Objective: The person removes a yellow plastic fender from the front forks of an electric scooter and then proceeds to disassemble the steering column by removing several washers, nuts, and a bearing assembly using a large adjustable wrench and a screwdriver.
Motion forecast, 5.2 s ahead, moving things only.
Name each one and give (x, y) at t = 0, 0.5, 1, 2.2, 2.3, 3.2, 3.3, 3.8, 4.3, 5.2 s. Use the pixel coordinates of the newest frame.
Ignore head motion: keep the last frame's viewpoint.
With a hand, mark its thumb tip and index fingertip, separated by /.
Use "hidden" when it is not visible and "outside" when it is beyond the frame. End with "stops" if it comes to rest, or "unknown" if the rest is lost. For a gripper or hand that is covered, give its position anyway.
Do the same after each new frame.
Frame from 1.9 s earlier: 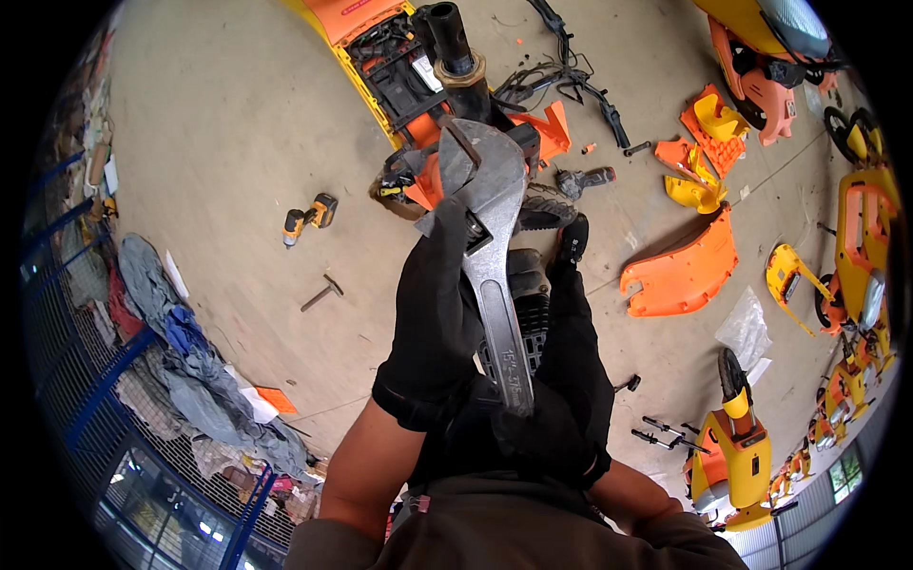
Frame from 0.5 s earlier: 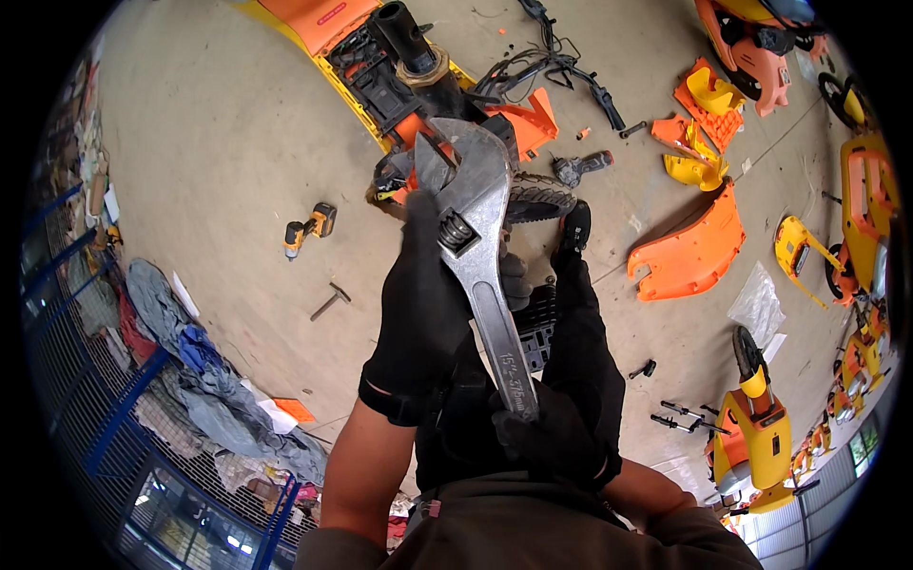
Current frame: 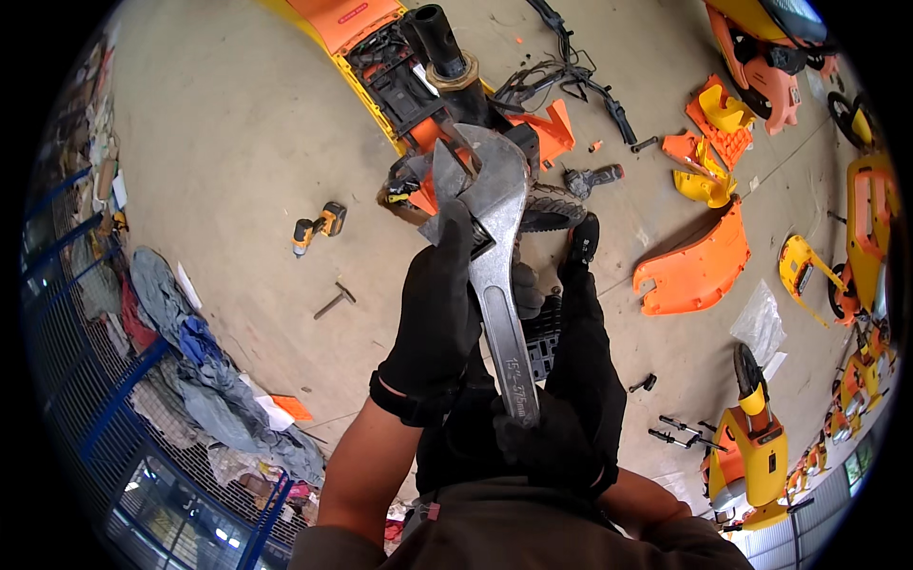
large silver adjustable wrench: (492, 274) (493, 263) (470, 276) (417, 259) (417, 263) (409, 273) (410, 272) (403, 276) (400, 278) (404, 293)
left hand: (458, 219)/(511, 241) (469, 226)/(510, 250) (465, 222)/(498, 245) (435, 256)/(447, 238) (429, 255)/(438, 236) (424, 265)/(424, 247) (424, 263)/(424, 247) (420, 270)/(420, 250) (418, 266)/(419, 251) (420, 292)/(419, 265)
right hand: (497, 425)/(497, 413) (493, 423)/(494, 405) (488, 435)/(496, 404) (531, 178)/(551, 101) (469, 132)/(485, 53) (439, 117)/(465, 58) (433, 114)/(468, 57) (454, 116)/(460, 61) (461, 122)/(478, 60) (488, 100)/(477, 58)

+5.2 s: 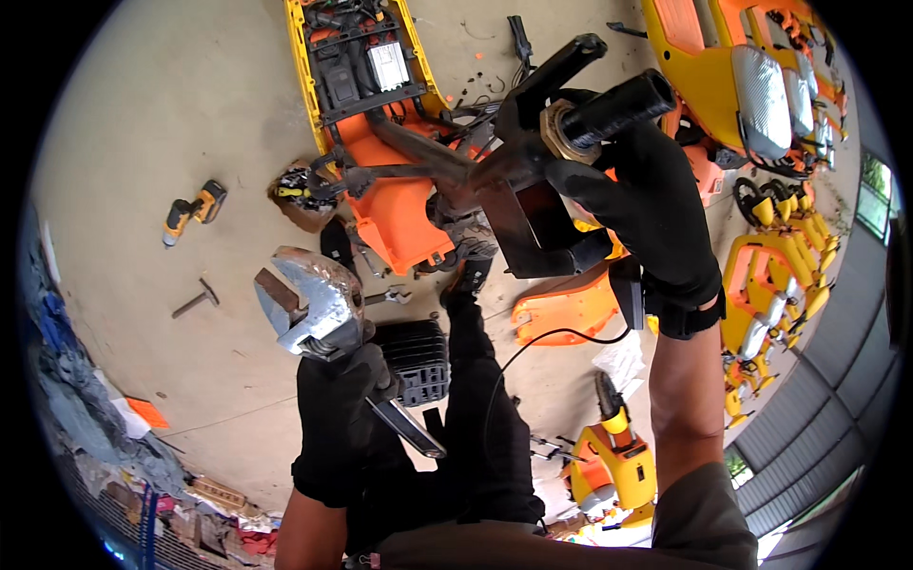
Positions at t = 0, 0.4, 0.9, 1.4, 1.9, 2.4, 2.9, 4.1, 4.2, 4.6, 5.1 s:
large silver adjustable wrench: (349, 363) (331, 357) (329, 361) (368, 363) (394, 365) (370, 359) (344, 364) (281, 399) (348, 363) (380, 369) (412, 365)
left hand: (374, 365)/(365, 325) (356, 370)/(349, 328) (352, 355)/(345, 324) (372, 351)/(367, 326) (389, 346)/(388, 326) (385, 359)/(373, 327) (370, 356)/(355, 325) (329, 331)/(363, 327) (329, 331)/(364, 325) (328, 338)/(371, 332) (368, 337)/(408, 329)
right hand: (562, 175)/(565, 115) (556, 159)/(573, 127) (546, 169)/(570, 125) (527, 168)/(570, 126) (545, 177)/(560, 112) (539, 163)/(572, 116) (575, 175)/(582, 123) (485, 415)/(475, 386) (453, 437)/(446, 411) (446, 450)/(443, 444) (457, 449)/(456, 430)

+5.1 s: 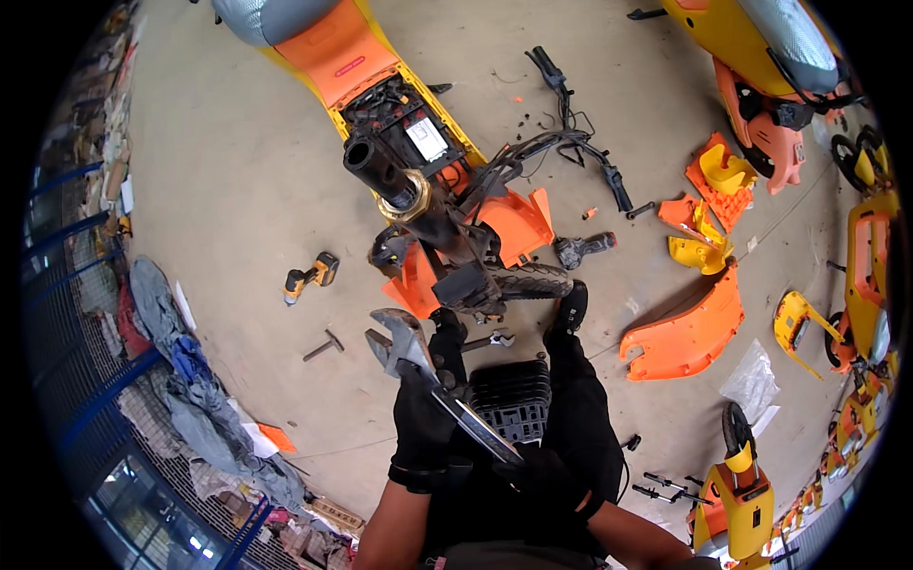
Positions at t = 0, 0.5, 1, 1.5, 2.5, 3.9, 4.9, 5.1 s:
large silver adjustable wrench: (438, 390) (452, 394) (459, 380) (415, 369) (428, 312) stops
left hand: (396, 365)/(438, 362) (411, 368)/(454, 362) (419, 369)/(453, 365) (369, 356)/(392, 359) (390, 337)/(388, 329) (390, 330)/(391, 322) stops
right hand: (496, 476)/(503, 458) (524, 469)/(525, 454) (529, 466)/(537, 465) (442, 425)/(449, 408) (440, 317)/(442, 315) (397, 257)/(395, 246) (387, 253)/(393, 249) (401, 245)/(405, 244)

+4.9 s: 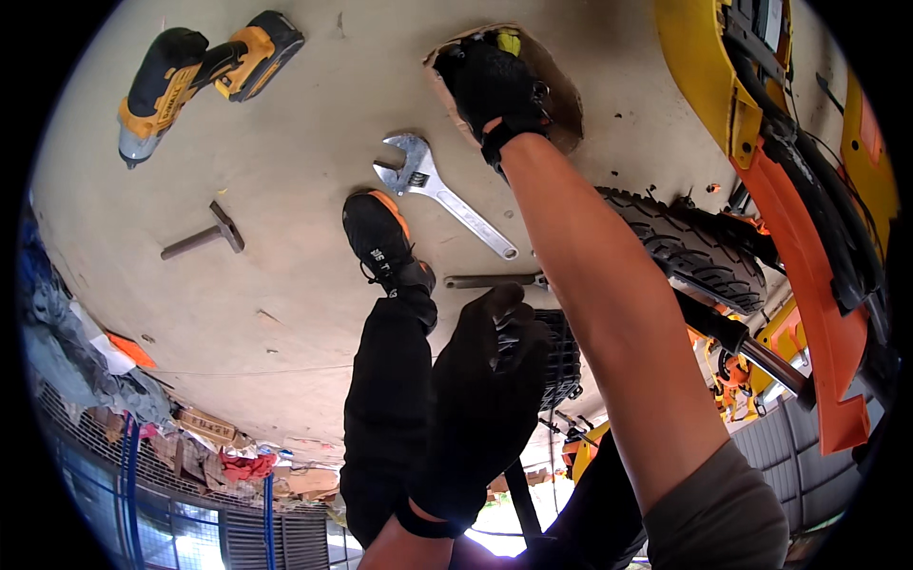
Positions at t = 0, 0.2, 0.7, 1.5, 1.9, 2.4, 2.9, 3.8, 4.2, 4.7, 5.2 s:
thin flat metal screwdriver bit: hidden hidden (568, 159) (769, 546) hidden hidden hidden hidden hidden hidden hidden
left hand: (540, 336)/(509, 292) (545, 333)/(519, 293) (516, 326)/(506, 285) (765, 554)/(763, 551) unknown
right hand: (453, 65)/(462, 62) (476, 64)/(479, 64) (613, 166)/(594, 168) (761, 550)/(777, 540) unknown

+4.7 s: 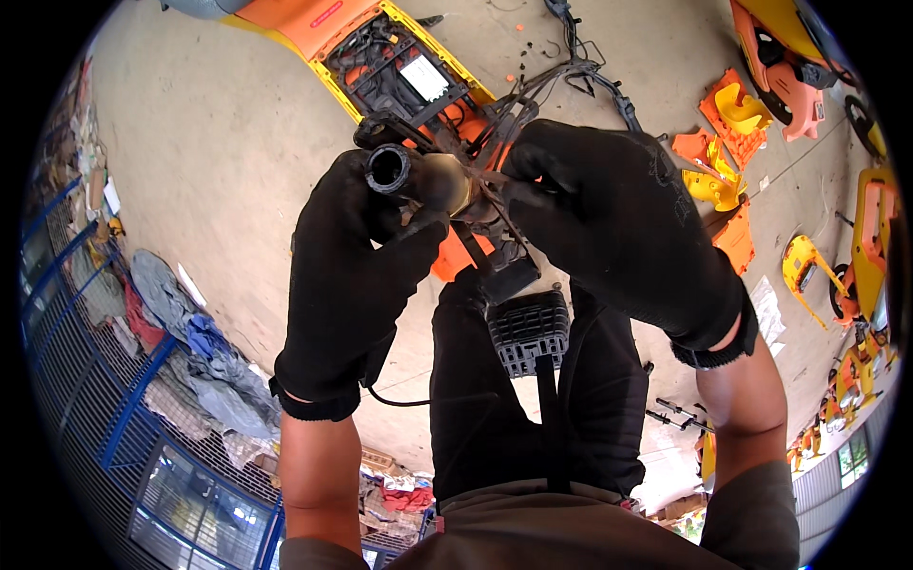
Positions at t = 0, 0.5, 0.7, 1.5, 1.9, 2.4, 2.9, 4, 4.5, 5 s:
thin flat metal screwdriver bit: (489, 175) (478, 164) (479, 164) (477, 197) (485, 204) (487, 197) (493, 194) (468, 209) (484, 209) (485, 211)
left hand: (435, 219)/(419, 182) (433, 224)/(416, 180) (434, 223)/(418, 175) (439, 227)/(419, 182) (445, 226)/(417, 188) (423, 219)/(418, 173) (407, 204)/(417, 180) (421, 198)/(421, 158) (424, 210)/(422, 162) (419, 211)/(418, 170)
right hand: (518, 194)/(541, 188) (520, 163)/(511, 155) (517, 166)/(508, 161) (508, 205)/(520, 200) (519, 221)/(536, 226) (526, 204)/(529, 208) (527, 219)/(522, 206) (494, 220)/(516, 199) (504, 237)/(503, 231) (505, 238)/(504, 226)

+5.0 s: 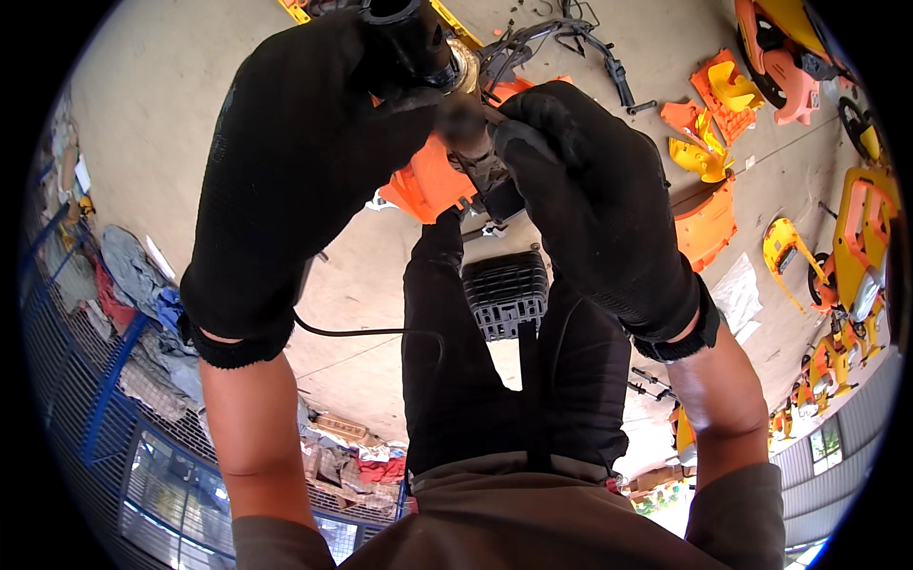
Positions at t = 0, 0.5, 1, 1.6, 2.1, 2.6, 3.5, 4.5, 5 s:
thin flat metal screwdriver bit: (492, 115) (488, 116) (476, 111) (491, 95) (489, 104) (492, 83) (498, 47) (474, 60) (448, 38)
left hand: (413, 111)/(415, 67) (425, 98)/(357, 88) (435, 112)/(380, 138) (427, 123)/(390, 118) (413, 122)/(397, 64) (432, 114)/(393, 72) (432, 120)/(404, 77) (425, 117)/(407, 70) (408, 121)/(406, 63)
right hand: (516, 145)/(512, 136) (512, 144)/(508, 142) (509, 137)/(516, 137) (524, 114)/(534, 105) (526, 127)/(517, 122) (519, 96)/(529, 88) (539, 72)/(547, 78) (513, 88)/(509, 77) (487, 27)/(487, 33)

